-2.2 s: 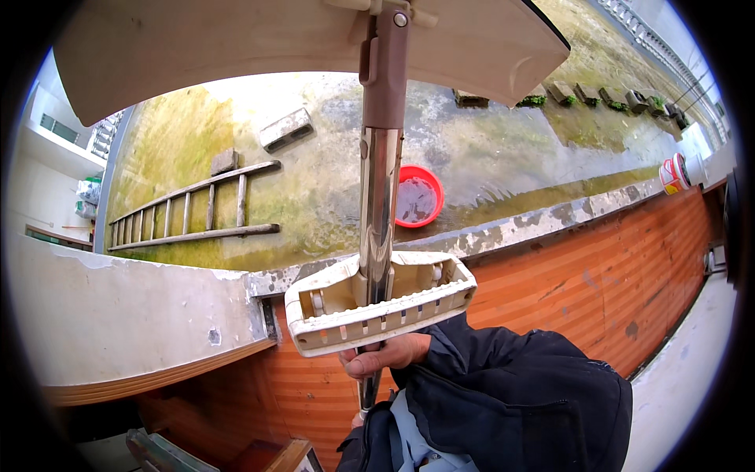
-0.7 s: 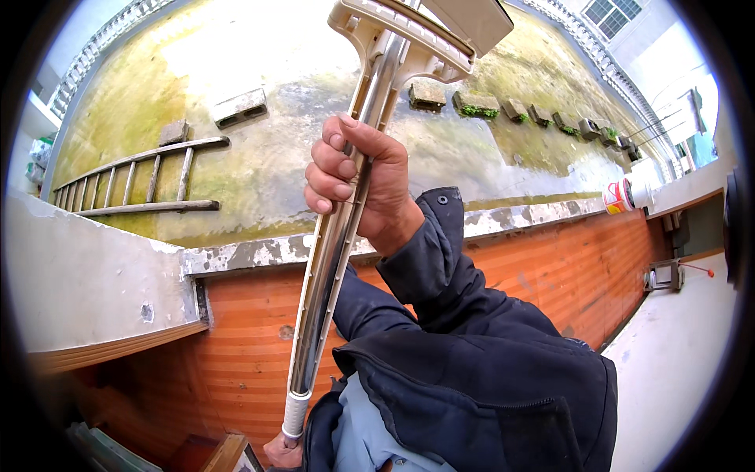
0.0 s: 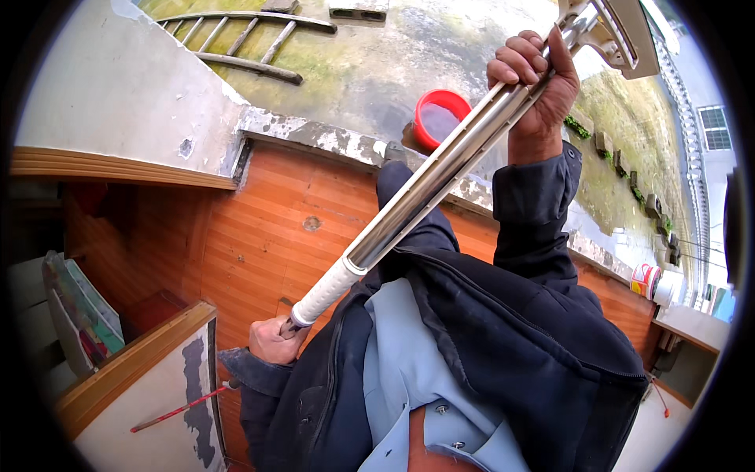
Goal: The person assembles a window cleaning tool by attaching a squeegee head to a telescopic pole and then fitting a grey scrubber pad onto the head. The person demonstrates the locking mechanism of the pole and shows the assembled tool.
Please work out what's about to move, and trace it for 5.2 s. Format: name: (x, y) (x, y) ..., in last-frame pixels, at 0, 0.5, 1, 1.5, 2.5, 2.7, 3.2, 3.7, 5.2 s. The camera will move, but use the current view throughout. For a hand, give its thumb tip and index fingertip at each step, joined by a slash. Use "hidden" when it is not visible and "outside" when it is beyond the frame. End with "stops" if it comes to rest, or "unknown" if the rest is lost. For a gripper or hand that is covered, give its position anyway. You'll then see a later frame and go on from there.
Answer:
flat mop with steel pole, sliding wringer and grey pad: (472, 142) (468, 121) (478, 120) (482, 128) (487, 94) (475, 96) (457, 136) (447, 145) (461, 134)
left hand: (307, 321)/(293, 327) (311, 330)/(295, 338) (300, 342)/(284, 350) (300, 349)/(286, 352) (305, 310)/(296, 307) (304, 307)/(294, 302) (306, 294)/(293, 292) (307, 289)/(296, 289) (294, 296)/(290, 302)
right hand: (565, 40)/(549, 50) (532, 35)/(515, 51) (552, 24)/(532, 37) (558, 27)/(538, 41) (505, 68)/(494, 97) (494, 80)/(486, 106) (472, 134)/(466, 146) (463, 145)/(457, 155) (475, 140)/(463, 150)

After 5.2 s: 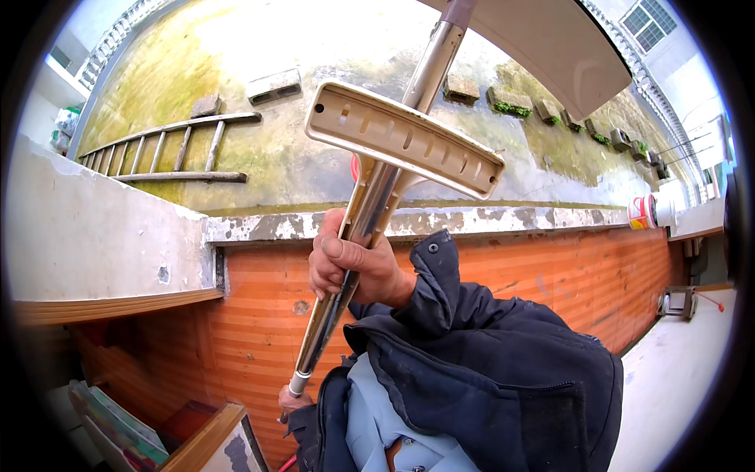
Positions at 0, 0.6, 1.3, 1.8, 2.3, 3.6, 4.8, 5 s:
flat mop with steel pole, sliding wringer and grey pad: (375, 195) (375, 198) (376, 191) (367, 199) (330, 228) (322, 221) (325, 224) (332, 220)
left hand: (297, 383)/(296, 388) (303, 383)/(300, 385) (311, 383)/(303, 380) (306, 379)/(298, 368) (170, 205)/(182, 200) (137, 135)/(147, 99) (157, 150)/(156, 117) (227, 233)/(228, 212)
right hand: (334, 242)/(334, 250) (334, 241)/(339, 247) (340, 224)/(342, 233) (331, 231)/(335, 231) (309, 271)/(318, 270) (307, 269)/(313, 271) (309, 268)/(317, 266) (310, 252)/(319, 252)

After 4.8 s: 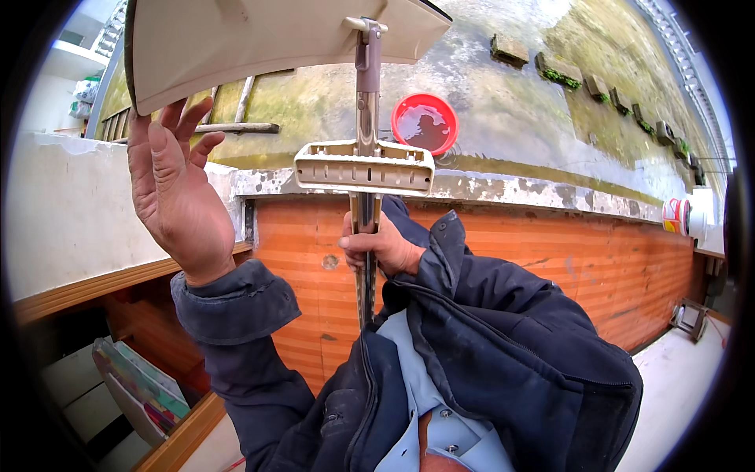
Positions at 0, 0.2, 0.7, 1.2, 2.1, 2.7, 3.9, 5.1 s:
flat mop with steel pole, sliding wringer and grey pad: (366, 203) (372, 190) (402, 145) (416, 136) (423, 133) (430, 136) (432, 131) (442, 124)
left hand: (159, 132)/(158, 90) (254, 205)/(256, 180) (335, 323)/(336, 315) (339, 339)/(333, 334) (339, 339)/(330, 339) (344, 350)/(339, 345) (339, 344)/(331, 342) (348, 362)/(343, 364)
right hand: (344, 241)/(353, 239) (346, 224)/(356, 224) (369, 175)/(376, 178) (458, 132)/(398, 163) (472, 124)/(405, 156) (484, 122)/(418, 159) (485, 122)/(418, 157) (494, 103)/(437, 142)

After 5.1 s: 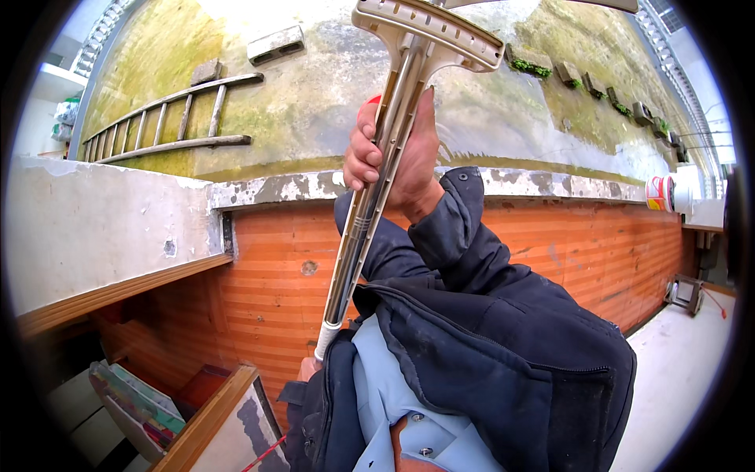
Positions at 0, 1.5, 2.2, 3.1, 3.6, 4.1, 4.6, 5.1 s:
flat mop with steel pole, sliding wringer and grey pad: (396, 118) (395, 115) (410, 100) (396, 103) (403, 109) (396, 116) (370, 209) (399, 234)
left hand: (330, 365)/(326, 368) (336, 359)/(332, 355) (318, 368)/(312, 367) (321, 361)/(313, 357) (320, 363)/(312, 358) (324, 359)/(314, 353) (327, 337)/(316, 328) (349, 314)/(332, 304)
right hand: (436, 89)/(378, 133) (436, 98)/(371, 140) (452, 67)/(390, 100) (432, 83)/(372, 118) (431, 86)/(371, 125) (421, 96)/(362, 151) (314, 287)/(320, 285) (355, 329)/(343, 309)

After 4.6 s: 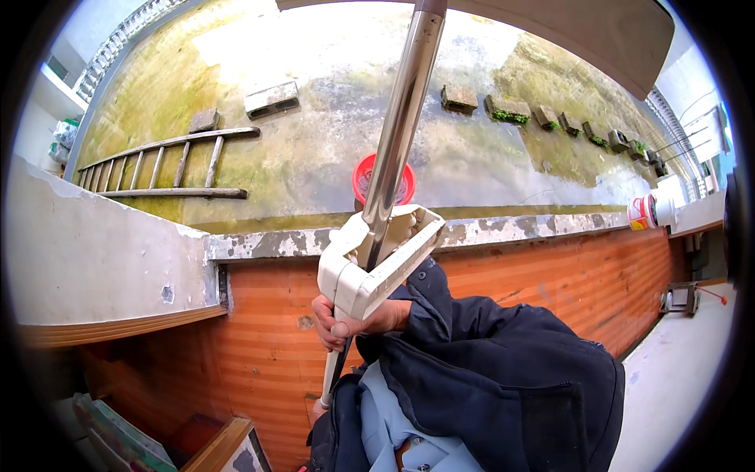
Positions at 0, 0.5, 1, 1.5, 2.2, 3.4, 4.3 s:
flat mop with steel pole, sliding wringer and grey pad: (368, 265) (398, 286) (398, 264) (370, 264) (361, 197) (375, 231) (379, 233)
left hand: (329, 389)/(317, 381) (351, 364)/(334, 356) (331, 386)/(317, 380) (328, 391)/(318, 389) (335, 386)/(330, 388) (321, 387)/(313, 397) (322, 384)/(312, 387)
right hand: (334, 336)/(336, 334) (376, 369)/(361, 354) (365, 351)/(357, 333) (338, 352)/(339, 337) (398, 192)/(322, 239) (434, 121)/(401, 145) (426, 137)/(402, 160)

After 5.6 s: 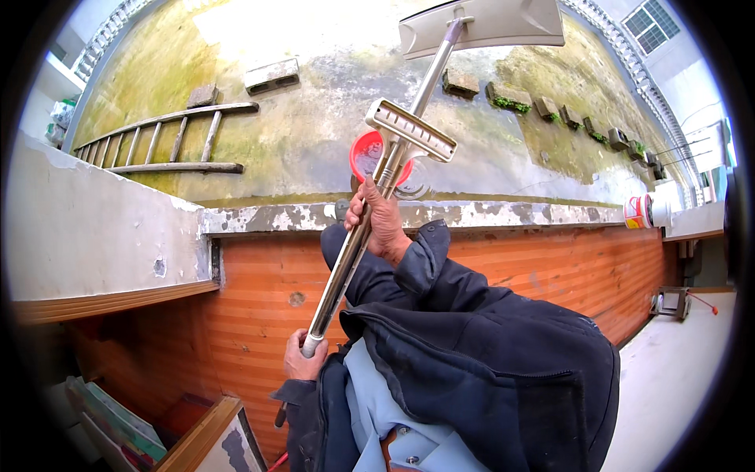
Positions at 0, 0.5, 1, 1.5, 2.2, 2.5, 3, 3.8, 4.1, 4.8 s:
flat mop with steel pole, sliding wringer and grey pad: (385, 177) (361, 223) (377, 226) (389, 227) (394, 215) (392, 215) (384, 218) (379, 239) stops
left hand: (326, 342)/(308, 332) (337, 325)/(329, 325) (338, 327)/(329, 327) (332, 325)/(325, 325) (329, 326)/(321, 326) (329, 327)/(322, 328) (332, 334)/(325, 334) (328, 339)/(321, 339) stops
right hand: (372, 177)/(363, 196) (342, 237)/(339, 249) (355, 240)/(361, 247) (452, 216)/(446, 222) (494, 93)/(498, 90) (480, 86)/(489, 75) (413, 67)/(429, 57) (490, 138)/(493, 142) (512, 127)/(507, 127) (432, 131)/(442, 139)

